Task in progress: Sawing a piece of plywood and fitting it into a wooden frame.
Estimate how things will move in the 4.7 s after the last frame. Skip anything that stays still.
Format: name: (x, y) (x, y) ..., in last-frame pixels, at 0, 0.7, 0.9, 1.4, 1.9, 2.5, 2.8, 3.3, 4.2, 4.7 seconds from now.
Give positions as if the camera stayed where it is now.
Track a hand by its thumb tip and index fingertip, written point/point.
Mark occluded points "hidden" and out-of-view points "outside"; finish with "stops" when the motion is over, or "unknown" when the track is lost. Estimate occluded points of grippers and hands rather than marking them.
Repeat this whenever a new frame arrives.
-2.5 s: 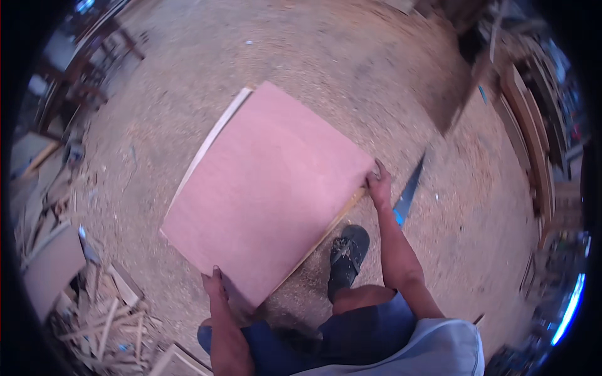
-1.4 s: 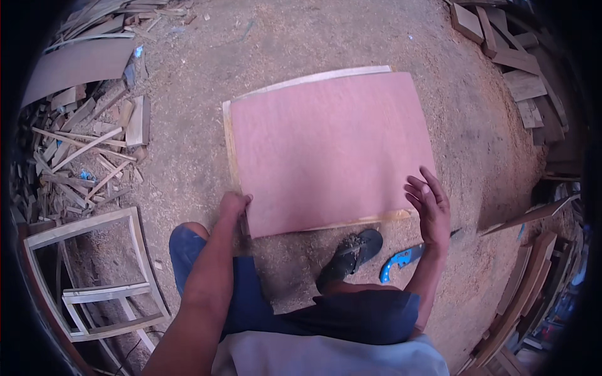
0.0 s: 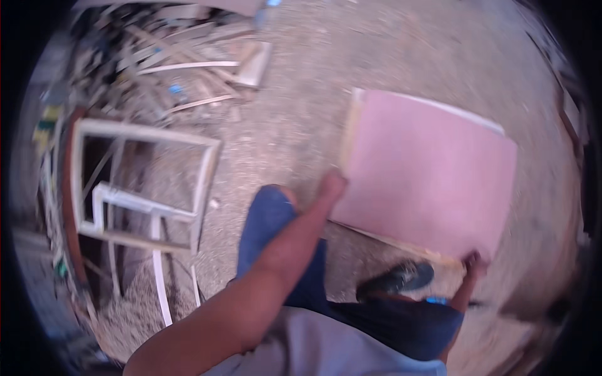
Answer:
pink rectangular plywood sheet: (428, 174) (425, 174) (407, 179) (429, 220) (447, 231) (571, 271) hidden (429, 181) (417, 186) (429, 179)
left hand: (318, 176)/(311, 172) (337, 172)/(328, 174) (323, 168)/(315, 176) (337, 208)/(326, 219) (358, 214)/(356, 225) (486, 257)/(482, 237) (488, 153)/(475, 151) (349, 126)/(346, 135) (333, 163)/(327, 164) (351, 156)/(349, 154)
right hand: (440, 252)/(445, 246) (469, 263)/(469, 261) (461, 265)/(465, 262) (464, 299)/(474, 297) (487, 327)/(487, 321) unknown

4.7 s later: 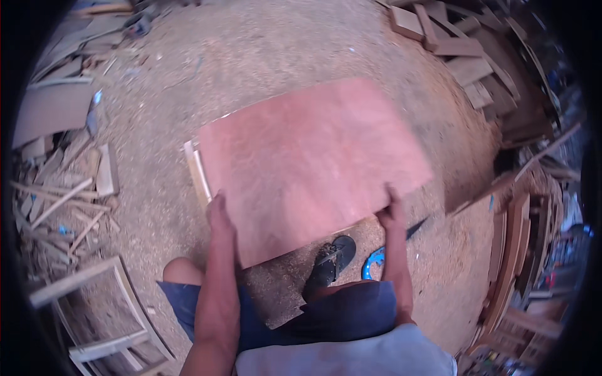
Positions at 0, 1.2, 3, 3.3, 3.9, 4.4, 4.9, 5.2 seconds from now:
pink rectangular plywood sheet: (306, 162) (318, 128) (320, 142) (353, 151) (439, 179) (509, 209) (474, 358) outside
wooden frame with crossbar: (99, 324) (99, 324) (99, 324) (93, 321) (95, 321) (66, 275) (148, 68) (443, 103)
left hand: (229, 192)/(230, 189) (167, 159)/(207, 156) (89, 306)/(92, 316) (81, 336)/(92, 341) (87, 341)/(90, 337) (56, 301)/(61, 298) (80, 107)/(77, 97) (480, 117)/outside
right hand: (395, 186)/(388, 180) (372, 178)/(345, 157) (459, 147)/(451, 138) unknown

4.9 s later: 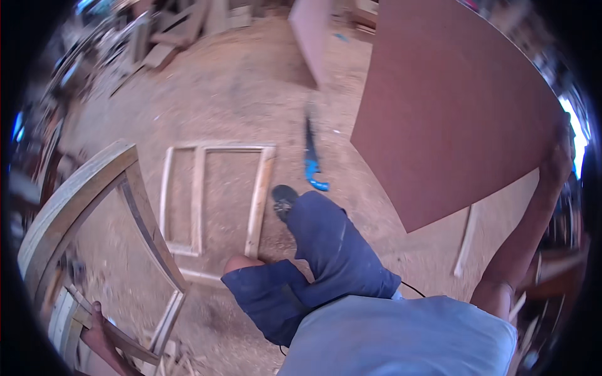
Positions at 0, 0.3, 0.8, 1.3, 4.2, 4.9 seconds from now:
pink rectangular plywood sheet: (447, 113) (520, 222) (516, 299) (504, 317) (495, 283) (496, 321)
wooden frame with crossbar: (99, 268) (144, 129) (388, 73) (457, 132) (377, 198) (376, 200)
left hand: (93, 302)/(90, 308) (108, 164)/(86, 156) (426, 90)/(387, 51) (495, 122)/(478, 117) (344, 200)/(338, 207) (293, 189)/(300, 202)

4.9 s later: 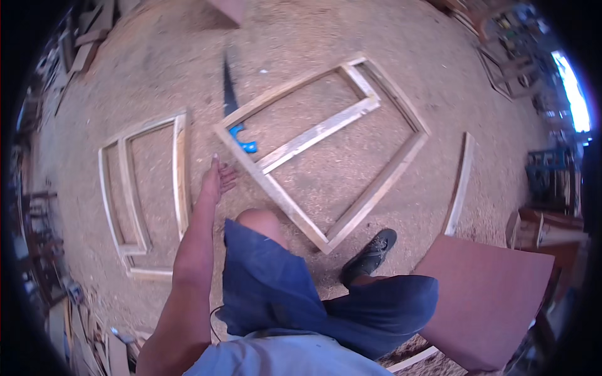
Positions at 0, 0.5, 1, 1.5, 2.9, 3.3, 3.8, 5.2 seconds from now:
pink rectangular plywood sheet: (484, 299) (436, 314) (438, 309) (427, 307) (418, 300) stops
wooden frame with crossbar: (322, 150) (324, 140) (382, 111) (491, 106) (504, 194) (515, 146) (475, 145) (433, 161)
left hand: (211, 159)/(227, 169) (222, 130)/(225, 137) outside unknown
right hand: (487, 347)/(489, 349) (430, 375)/(429, 375) outside/(445, 368) (422, 373)/(419, 366) (562, 283)/(572, 247) (534, 167)/(552, 162) (401, 219)/(419, 216) (442, 204)/(435, 209)

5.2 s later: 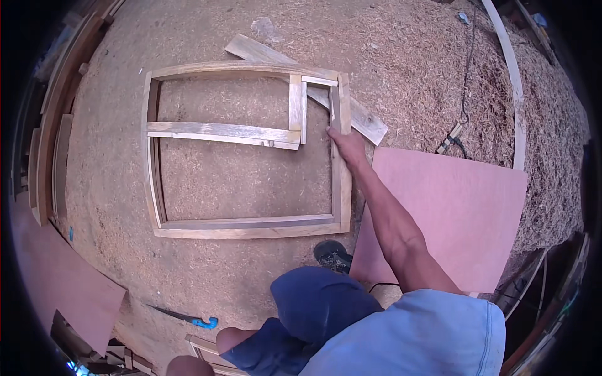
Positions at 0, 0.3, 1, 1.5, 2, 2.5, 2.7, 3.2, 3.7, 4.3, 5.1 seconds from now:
pink rectangular plywood sheet: (442, 218) (442, 218) (444, 211) (461, 235) (537, 229) hidden hidden (333, 128) (268, 153) (267, 149) (243, 142)
wooden frame with crossbar: (246, 150) (230, 156) stops
right hand: (328, 130)/(335, 134) (365, 175)/(383, 159) (458, 269)/(452, 263) (478, 293)/(470, 276) (522, 316)/(526, 294) unknown

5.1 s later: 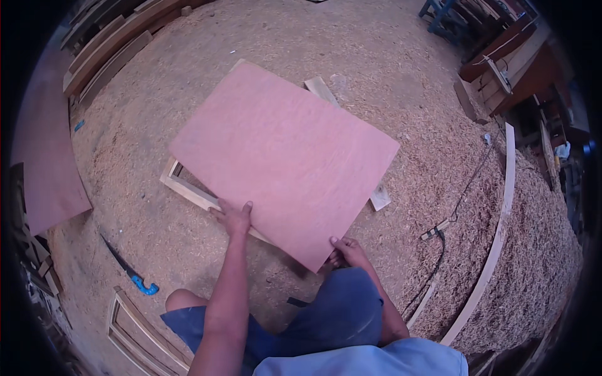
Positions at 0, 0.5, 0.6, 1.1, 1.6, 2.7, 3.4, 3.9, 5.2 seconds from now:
pink rectangular plywood sheet: (284, 155) (282, 135) (289, 129) (144, 38) (94, 80) (155, 17) (259, 103) (389, 66) (407, 55)
wooden frame with crossbar: (259, 169) (259, 169) (259, 169) (259, 169) (259, 169) (259, 169) (259, 169) (271, 168) (265, 153)
left hand: (251, 204)/(219, 199) (337, 220)/(307, 189) (331, 223)/(306, 188) (56, 142)/(54, 133) (35, 177)/(30, 168) (241, 14)/(170, 43) (281, 168)/(259, 153) (271, 227)/(251, 236) (347, 135)/(339, 144)
right hand: (336, 237)/(334, 248) (332, 220)/(328, 226) (331, 215)/(325, 220) (343, 179)/(344, 153) (342, 187)/(342, 156) (346, 53)/(305, 67) (313, 92)/(310, 95) (426, 80)/(422, 77) (417, 83)/(414, 86)

